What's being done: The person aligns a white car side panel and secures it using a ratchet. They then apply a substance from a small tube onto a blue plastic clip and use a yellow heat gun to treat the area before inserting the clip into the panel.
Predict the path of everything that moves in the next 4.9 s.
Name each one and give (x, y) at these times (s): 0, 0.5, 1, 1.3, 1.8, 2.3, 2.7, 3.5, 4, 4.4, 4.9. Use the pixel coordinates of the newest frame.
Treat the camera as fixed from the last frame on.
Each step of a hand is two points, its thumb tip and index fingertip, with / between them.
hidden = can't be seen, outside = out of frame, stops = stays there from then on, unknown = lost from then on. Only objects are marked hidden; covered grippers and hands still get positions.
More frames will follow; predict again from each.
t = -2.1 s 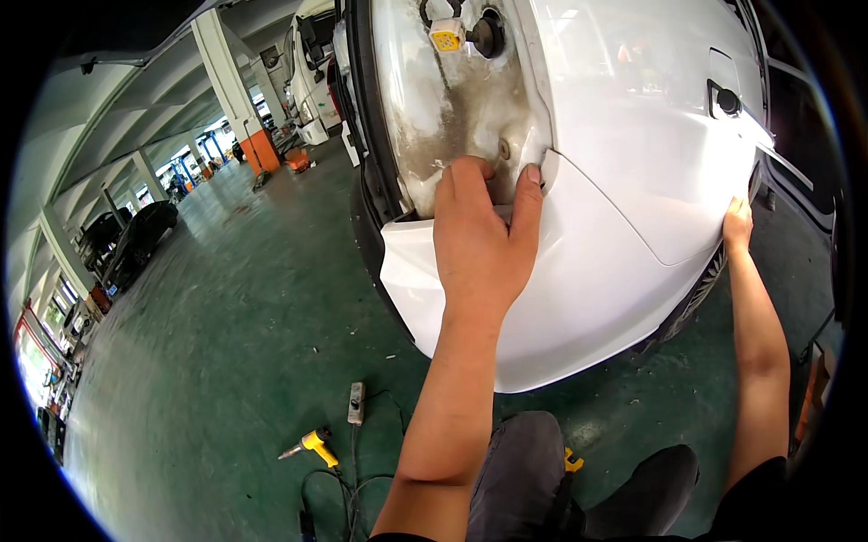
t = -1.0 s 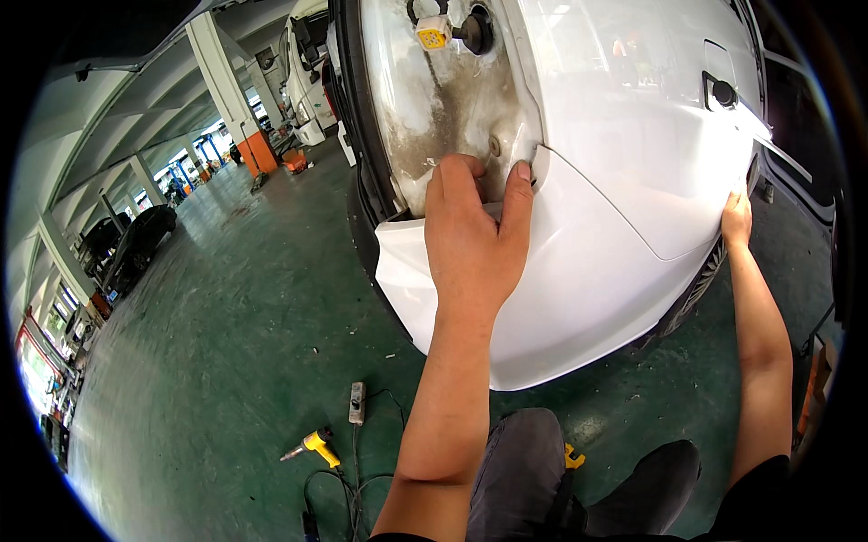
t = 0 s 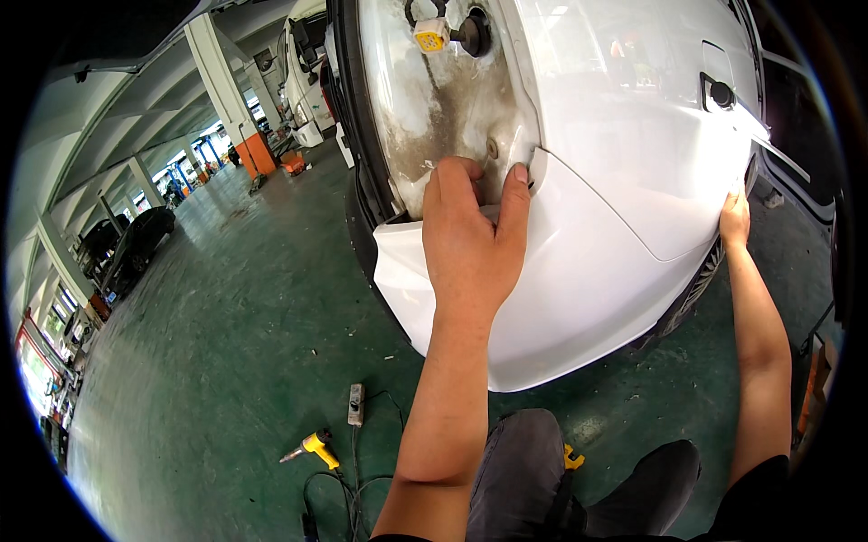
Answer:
right hand: (734, 185)/(738, 175) (733, 186)/(739, 174) (734, 186)/(739, 173) (733, 186)/(739, 175) (733, 187)/(738, 175) (736, 210)/(739, 182) (744, 218)/(744, 209) (740, 197)/(742, 199) (738, 198)/(740, 199) (740, 199)/(741, 201) (737, 207)/(742, 195)

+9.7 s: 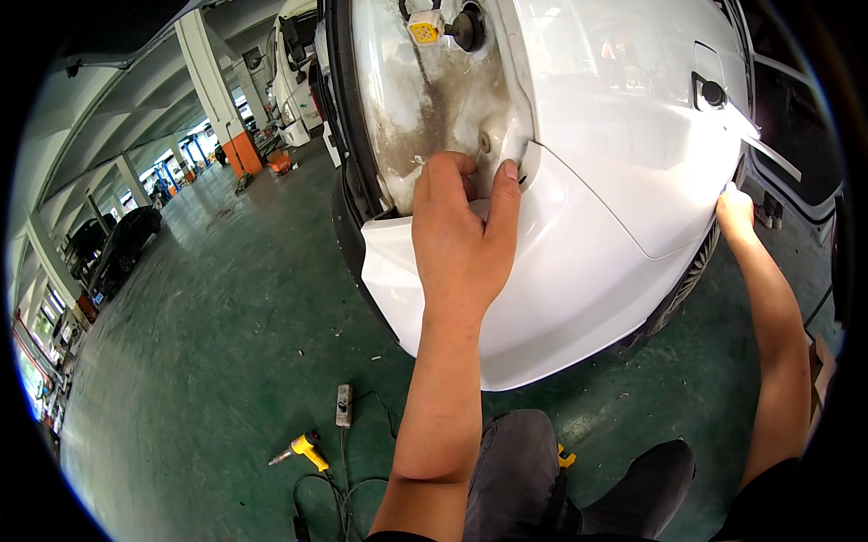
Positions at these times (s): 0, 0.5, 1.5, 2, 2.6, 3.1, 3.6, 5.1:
right hand: (724, 199)/(725, 199) (723, 198)/(725, 202) (724, 199)/(726, 200) (725, 198)/(726, 197) (723, 195)/(725, 190) (726, 196)/(728, 188) (721, 193)/(728, 183) (722, 181)/(723, 181)

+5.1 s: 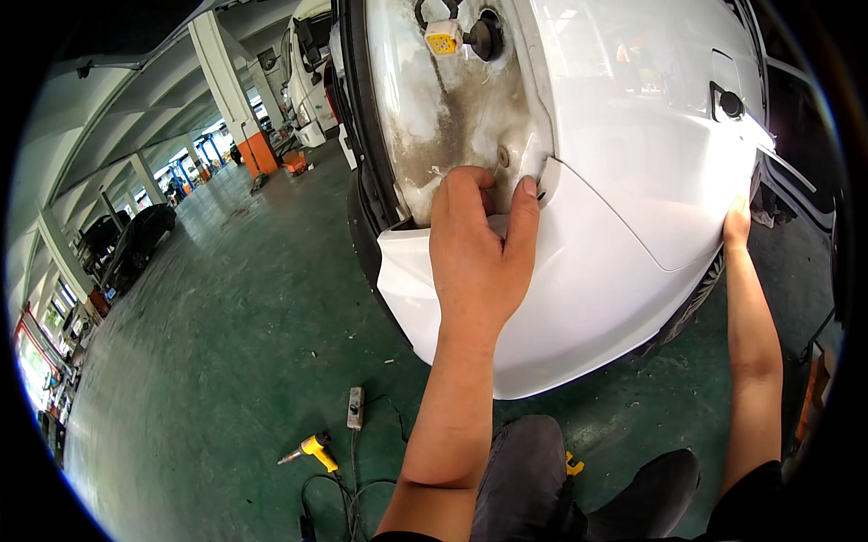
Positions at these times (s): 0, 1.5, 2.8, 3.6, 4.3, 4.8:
right hand: (737, 190)/(738, 189) (744, 217)/(743, 213) (743, 214)/(743, 211) stops

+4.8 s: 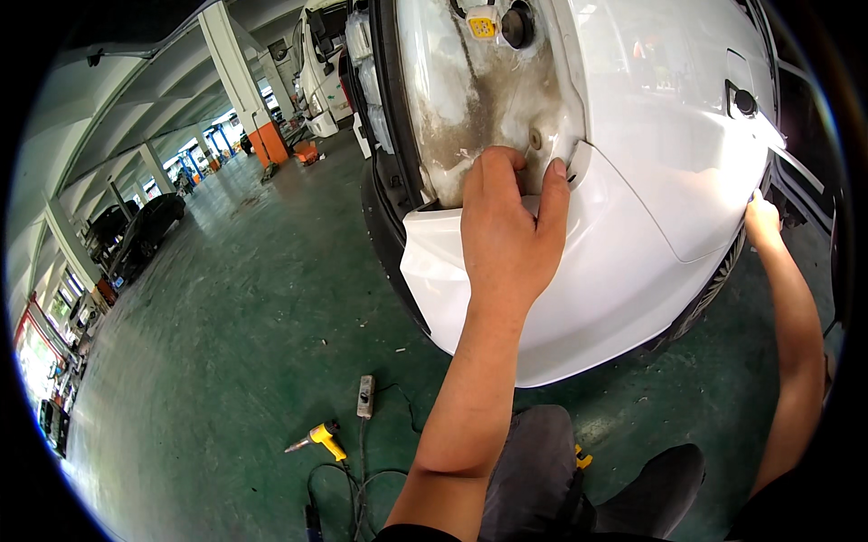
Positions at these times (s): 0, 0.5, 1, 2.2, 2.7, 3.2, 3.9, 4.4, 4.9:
left hand: (557, 168)/(524, 171) (558, 167)/(526, 167) (532, 162)/(508, 164) unknown
right hand: (754, 208)/(756, 205) (756, 198)/(759, 190) (748, 203)/(751, 202) (739, 221)/(737, 212) (762, 376)/(761, 363) unknown

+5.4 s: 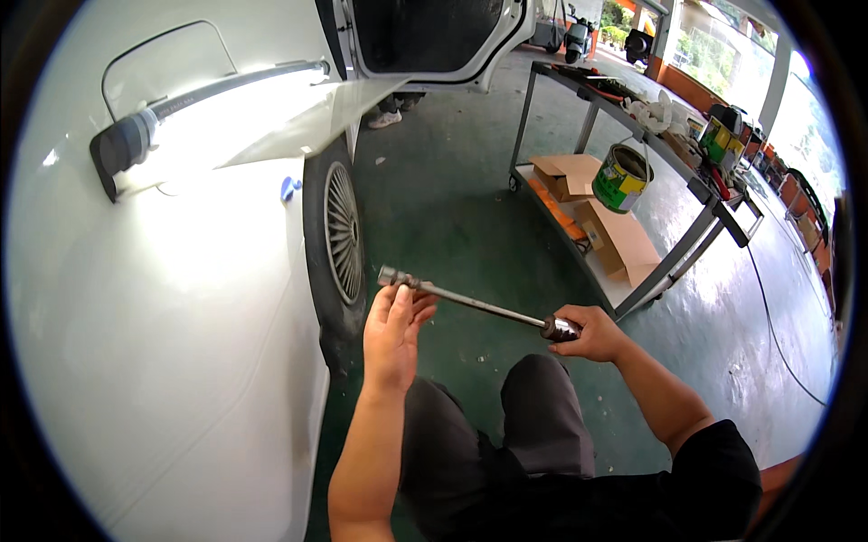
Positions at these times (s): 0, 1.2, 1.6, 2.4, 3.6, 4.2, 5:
metal slide hammer rod: (480, 305) (477, 138) (531, 122) hidden hidden (528, 120) (504, 132)
left hand: (394, 292)/(409, 281) (306, 187)/(330, 155) (312, 184)/(335, 156) (317, 185)/(340, 166) (309, 184)/(329, 160) (309, 180)/(335, 161) (295, 189)/(324, 169)
right hand: (555, 348)/(551, 326) (525, 157)/(510, 131) (452, 162)/(441, 144) (496, 165)/(494, 148) (378, 182)/(387, 169) (456, 165)/(453, 147) (426, 180)/(415, 160)

